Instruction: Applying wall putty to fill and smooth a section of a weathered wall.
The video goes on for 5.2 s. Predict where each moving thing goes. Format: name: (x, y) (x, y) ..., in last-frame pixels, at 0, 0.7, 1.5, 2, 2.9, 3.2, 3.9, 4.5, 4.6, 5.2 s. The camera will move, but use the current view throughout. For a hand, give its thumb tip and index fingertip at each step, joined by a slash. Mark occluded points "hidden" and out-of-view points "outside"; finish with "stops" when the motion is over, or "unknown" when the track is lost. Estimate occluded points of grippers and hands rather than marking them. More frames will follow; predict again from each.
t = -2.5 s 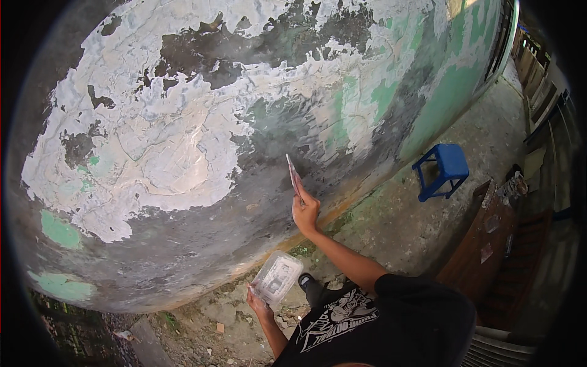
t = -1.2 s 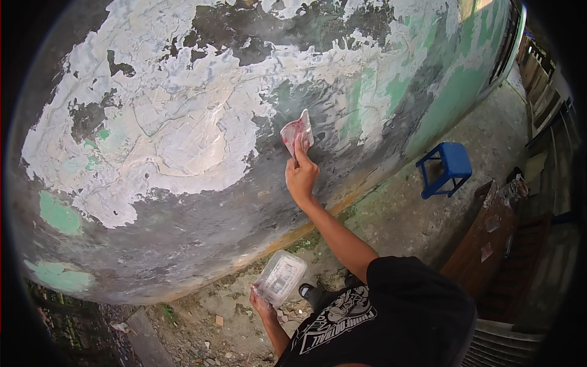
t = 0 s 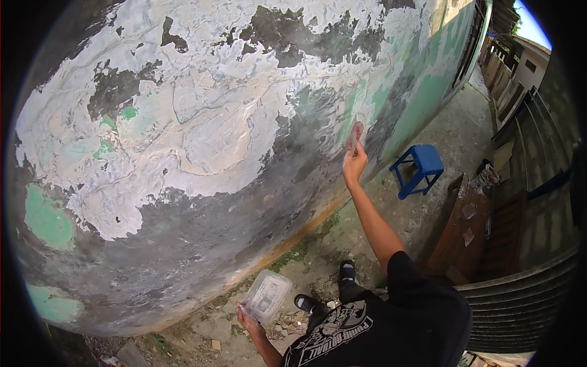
red and white putty scraper: (355, 136) (264, 232) (262, 307) (262, 303) (262, 292) (277, 232) (300, 6) (287, 28) (285, 16) (299, 31)
clear plastic putty container: (266, 296) (259, 298) (255, 286) (257, 281) (266, 279) (277, 269) (295, 196) (310, 202) (308, 205) (305, 223)
left hand: (238, 306)/(246, 301) (231, 307)/(240, 303) (223, 293)/(235, 289) (225, 285)/(238, 281) (233, 273)/(247, 274) (234, 253)/(252, 256) (242, 185)/(262, 188) (267, 200)/(282, 201) (265, 204)/(280, 205) (264, 227)/(279, 225)
right hand: (351, 145)/(354, 135) (275, 238)/(269, 233) (278, 297)/(268, 297) (275, 297)/(273, 295) (280, 292)/(274, 288) (288, 229)/(278, 227) (329, 32)/(320, 10) (301, 45)/(284, 26) (308, 36)/(292, 12) (310, 52)/(297, 31)

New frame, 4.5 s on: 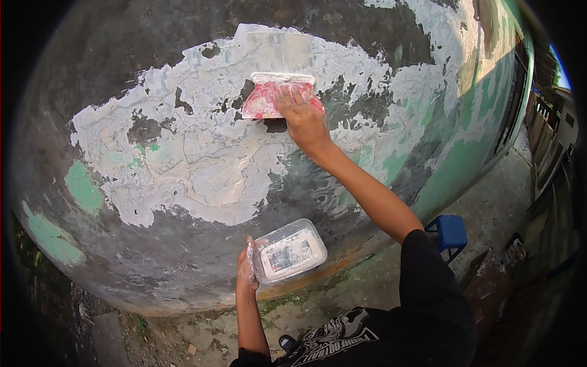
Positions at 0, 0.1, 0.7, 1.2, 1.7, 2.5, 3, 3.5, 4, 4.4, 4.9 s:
red and white putty scraper: (280, 96) (273, 87) (296, 97) (302, 60) (303, 46) (279, 240) (287, 288) (284, 282) (261, 280) (254, 284) (242, 283)
clear plastic putty container: (288, 251) (286, 254) (283, 269) (282, 276) (287, 276) (291, 281) (294, 280) (294, 273) (279, 278) (267, 279) (259, 281)
left hand: (249, 239)/(265, 244) (247, 242)/(263, 247) (246, 260)/(261, 263) (247, 270)/(261, 272) (251, 270)/(264, 271) (252, 274)/(266, 275) (259, 273)/(272, 276) (255, 261)/(271, 265) (241, 264)/(259, 269) (230, 267)/(246, 271) (222, 267)/(240, 272)
right hand: (293, 112)/(276, 95) (296, 105)/(278, 84) (306, 117)/(292, 98) (309, 82)/(300, 65) (321, 69)/(308, 49) (297, 241)/(286, 233) (308, 285)/(299, 283) (307, 278)/(299, 274) (290, 276)/(278, 275) (273, 281)/(265, 279) (264, 279)/(253, 276)

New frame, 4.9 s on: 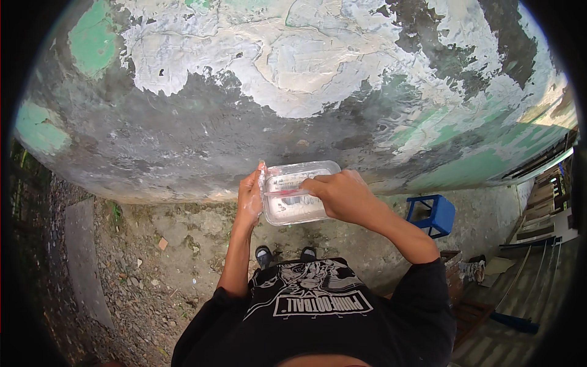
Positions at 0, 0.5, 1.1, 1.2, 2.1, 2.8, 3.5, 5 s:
red and white putty scraper: (289, 193) (280, 198) (419, 8) outside outside outside (406, 16) (324, 65)
clear plastic putty container: (301, 193) (292, 187) (324, 126) (332, 123) (330, 163) (316, 172) (307, 180) (279, 184)
left hand: (261, 165)/(278, 175) (256, 158)/(273, 170) (277, 83)/(294, 100) (286, 79)/(302, 95) (293, 126)/(306, 141) (283, 139)/(294, 152) (273, 148)/(284, 161) (239, 159)/(255, 167)
right hand: (320, 195)/(308, 187) (313, 202)/(303, 193) (431, 40)/(429, 20) (447, 14)/outside (417, 17)/outside (427, 23)/outside (424, 48)/(416, 20) (351, 82)/(342, 60)

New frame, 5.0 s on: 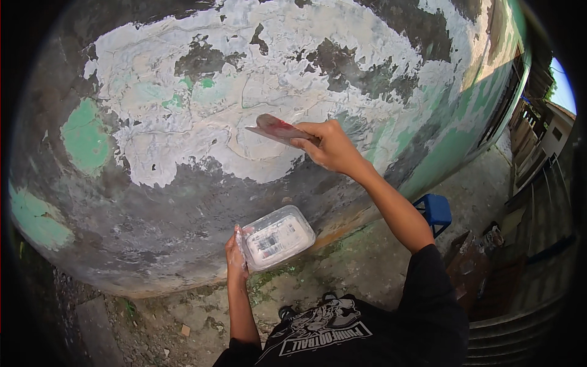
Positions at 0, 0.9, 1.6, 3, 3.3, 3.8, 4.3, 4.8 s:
red and white putty scraper: (280, 131) (259, 269) (254, 275) (254, 255) (257, 265) (259, 263) (262, 268) (264, 266)
clear plastic putty container: (277, 239) (267, 254) (258, 255) (265, 250) (260, 249) (265, 251) (266, 250) (269, 250)
left hand: (237, 227)/(253, 231) (228, 240)/(243, 245) (219, 242)/(237, 247) (226, 240)/(239, 242) (221, 239)/(239, 243) (226, 237)/(243, 245) (227, 236)/(245, 242) (231, 237)/(248, 243)
right hand: (303, 137)/(291, 122) (286, 261)/(277, 260) (282, 264)/(269, 264) (279, 254)/(263, 249) (284, 262)/(269, 258) (282, 258)/(271, 257) (287, 260)/(276, 260) (290, 259)/(279, 259)

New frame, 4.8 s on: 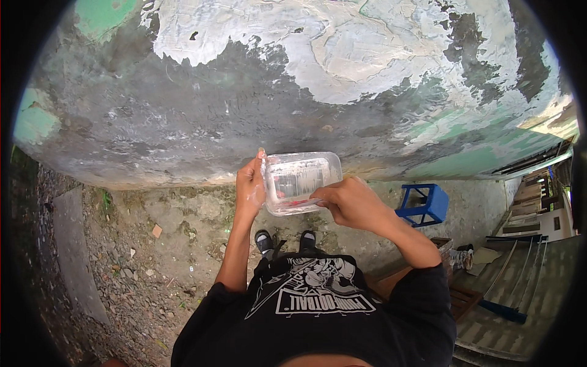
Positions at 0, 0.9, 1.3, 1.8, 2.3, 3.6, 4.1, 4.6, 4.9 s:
red and white putty scraper: (295, 202) (334, 158) (370, 138) (348, 144) (336, 163) (424, 2) outside outside outside
clear plastic putty container: (302, 183) (319, 188) (329, 175) (341, 163) (333, 169) (318, 179) (315, 187) (316, 195) (307, 198)
left hand: (262, 153)/(277, 165) (283, 150)/(293, 165) (298, 131)/(307, 146) (308, 114)/(318, 132) (299, 130)/(309, 143) (288, 147)/(295, 161) (286, 158)/(293, 170) (286, 166)/(292, 178) (275, 170)/(284, 181)
right hand: (328, 204)/(316, 200) (349, 179)/(345, 169) (378, 151)/(370, 135) (374, 163)/(372, 154) (368, 176)/(362, 169) (432, 27)/(432, 2) (432, 14)/outside (466, 3)/outside (420, 21)/outside

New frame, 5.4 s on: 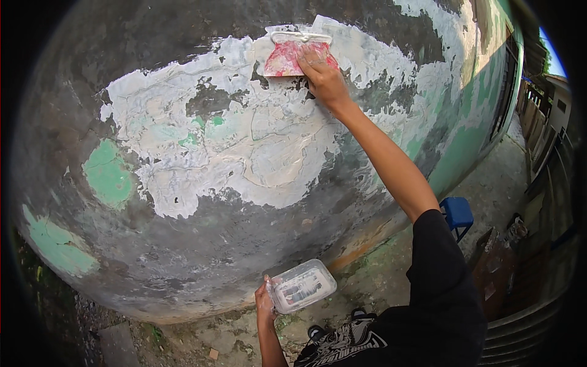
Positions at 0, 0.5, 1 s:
red and white putty scraper: (298, 54) (306, 84) (290, 91)
right hand: (313, 74)/(299, 56) (329, 102)/(312, 87) (304, 109)/(291, 94)

